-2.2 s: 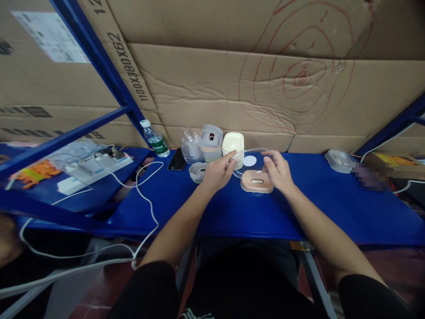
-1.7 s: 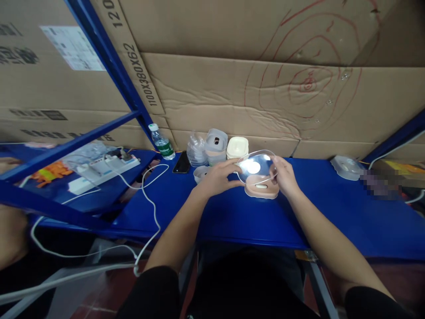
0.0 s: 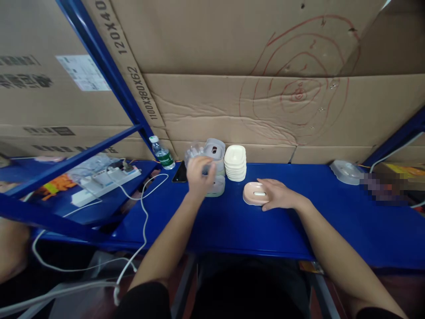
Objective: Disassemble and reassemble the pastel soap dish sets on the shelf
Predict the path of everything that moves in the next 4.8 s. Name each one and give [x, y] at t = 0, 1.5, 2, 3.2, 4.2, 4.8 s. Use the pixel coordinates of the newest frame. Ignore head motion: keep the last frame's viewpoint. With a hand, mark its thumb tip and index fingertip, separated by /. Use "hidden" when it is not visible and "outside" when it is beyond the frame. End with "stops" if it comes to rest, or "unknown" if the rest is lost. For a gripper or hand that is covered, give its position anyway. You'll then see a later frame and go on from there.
pink slotted soap dish insert: [258, 192] [251, 196] [215, 181] [209, 182] stops
cream soap dish base: [254, 203] hidden [247, 196] [253, 196] [239, 150] [237, 151]
clear plastic soap dish lid: [347, 169] [347, 169] [347, 169] [347, 169] [347, 169] [338, 167]
gray slotted soap dish insert: [346, 173] [346, 173] [346, 173] [346, 173] [346, 173] [337, 170]
left hand: [215, 167]/[214, 162] [247, 219]/[250, 190] [209, 195]/[200, 182] [209, 170]/[206, 170] [245, 161]/[242, 158] [242, 163]/[239, 157]
right hand: [263, 211]/[257, 179] [263, 181]/[244, 187] [260, 187]/[243, 185] [259, 213]/[252, 188] [315, 163]/[327, 156] [327, 171]/[343, 166]

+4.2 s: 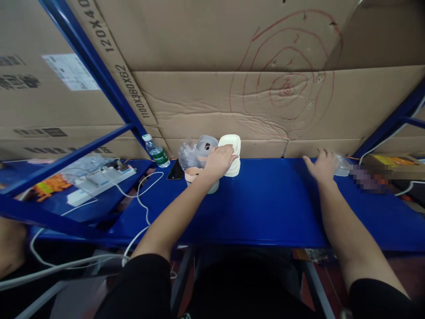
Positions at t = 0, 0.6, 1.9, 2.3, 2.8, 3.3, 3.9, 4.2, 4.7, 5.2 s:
clear plastic soap dish lid: [341, 163] [327, 159] [255, 180] [244, 172] [173, 158] [174, 189] stops
gray slotted soap dish insert: [341, 167] [327, 162] [257, 189] [257, 189] [257, 189] [257, 189] [251, 190] [255, 185] [220, 171] [199, 166]
left hand: [236, 156]/[234, 153] [234, 158]/[232, 152] [245, 182]/[250, 174] [237, 175]/[239, 168] [157, 157]/[161, 156] [168, 186]/[161, 194] [231, 196]/[224, 180] [250, 195]/[250, 176] [208, 171]/[206, 168] [185, 162]/[182, 169]
right hand: [305, 155]/[318, 148] [318, 163]/[332, 158] [267, 186]/[259, 172] [258, 171]/[250, 172] [265, 165]/[264, 163] [259, 176]/[258, 168] [257, 205]/[245, 181] [259, 197]/[249, 175] [262, 182]/[252, 169] [252, 184]/[250, 175]

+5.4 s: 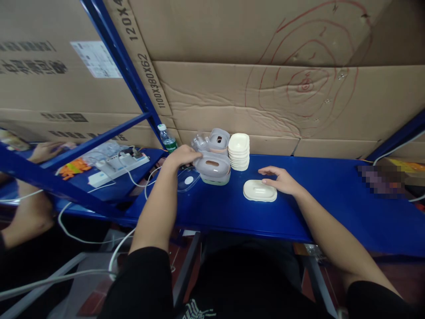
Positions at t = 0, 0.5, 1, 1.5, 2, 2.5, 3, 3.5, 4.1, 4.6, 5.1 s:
cream soap dish base: [260, 191] [260, 191] [260, 189] [263, 180] [254, 177] [246, 177] [242, 176] [238, 174] [239, 175] [245, 176] [255, 181]
left hand: [201, 156]/[195, 162] [203, 155]/[198, 159] [201, 145]/[194, 153] [264, 193]/[266, 183] [261, 196]/[263, 181] [262, 199]/[258, 179] [252, 195]/[254, 184] [257, 197]/[250, 184] [256, 198]/[251, 182] [257, 197]/[257, 189] [254, 197]/[265, 201]
right hand: [261, 181]/[258, 172] [261, 182]/[257, 173] [260, 200]/[252, 179] [262, 192]/[258, 174] [258, 193]/[254, 175] [254, 191]/[251, 176] [255, 191]/[251, 177] [256, 192]/[252, 178] [256, 191]/[252, 179] [261, 185]/[254, 177] [264, 182]/[259, 178]

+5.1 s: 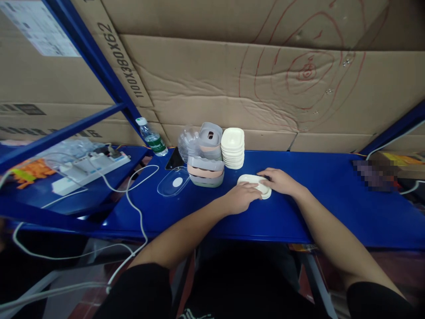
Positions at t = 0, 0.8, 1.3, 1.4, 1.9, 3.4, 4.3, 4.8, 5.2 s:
gray slotted soap dish insert: [205, 164] [205, 164] [205, 164] [205, 164] [205, 164] [216, 162] [259, 179] [260, 171] [260, 177]
left hand: [251, 198]/[262, 202] [258, 208]/[261, 202] [257, 208]/[260, 194] [257, 206]/[258, 190] [259, 200]/[262, 185] [224, 164]/[219, 162] [255, 200]/[250, 194] [250, 178]/[245, 160] [251, 189]/[246, 170]
right hand: [260, 181]/[255, 176] [261, 182]/[260, 178] [262, 179]/[261, 175] [262, 177]/[260, 173] [260, 180]/[258, 178] [258, 179]/[253, 174] [249, 191]/[269, 154] [269, 187]/[263, 159] [269, 192]/[263, 166]

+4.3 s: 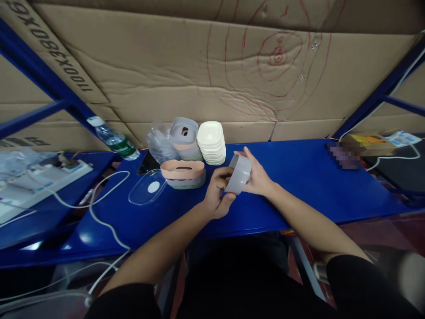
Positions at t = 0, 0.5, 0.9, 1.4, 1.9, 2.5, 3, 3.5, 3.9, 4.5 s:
clear plastic soap dish lid: [149, 187] [149, 187] [149, 187] [149, 187] [149, 187] [149, 187] [146, 177] [189, 174] [235, 171] [240, 166]
gray slotted soap dish insert: [238, 175] [241, 164] [242, 170] [243, 173] [241, 174] [239, 173] [239, 173] [238, 173] [236, 177] [240, 174]
left hand: [233, 197]/[229, 191] [231, 173]/[225, 156] [234, 185]/[228, 165] [230, 186]/[226, 172] [235, 187]/[233, 171] [147, 170]/[138, 170] [138, 165]/[136, 167] unknown
right hand: [232, 187]/[246, 147] [252, 180]/[244, 152] [253, 185]/[245, 159] [253, 186]/[244, 162] [250, 188]/[242, 163] [248, 187]/[242, 162] [248, 186]/[241, 161] [244, 183]/[240, 153] [245, 191]/[235, 161] [250, 179]/[246, 160]

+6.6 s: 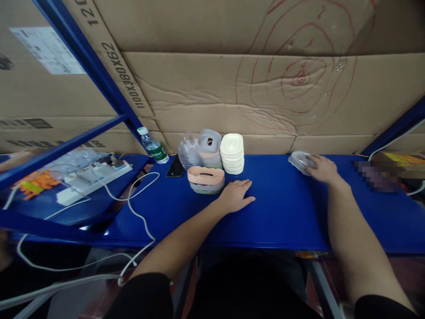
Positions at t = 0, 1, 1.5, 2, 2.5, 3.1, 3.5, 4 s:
cream soap dish base: [232, 144] [232, 144] [232, 144] [232, 144] [232, 143] [267, 144] [262, 162] [259, 168]
clear plastic soap dish lid: [302, 159] [339, 155] [342, 160] stops
gray slotted soap dish insert: [301, 163] [338, 158] [342, 163] stops
right hand: [304, 167]/[304, 157] [321, 164]/[330, 158] [305, 157]/[312, 149] [242, 163]/[242, 145] [226, 156]/[231, 143] [270, 160]/[270, 149] [271, 178]/[269, 174] [261, 181]/[262, 172]

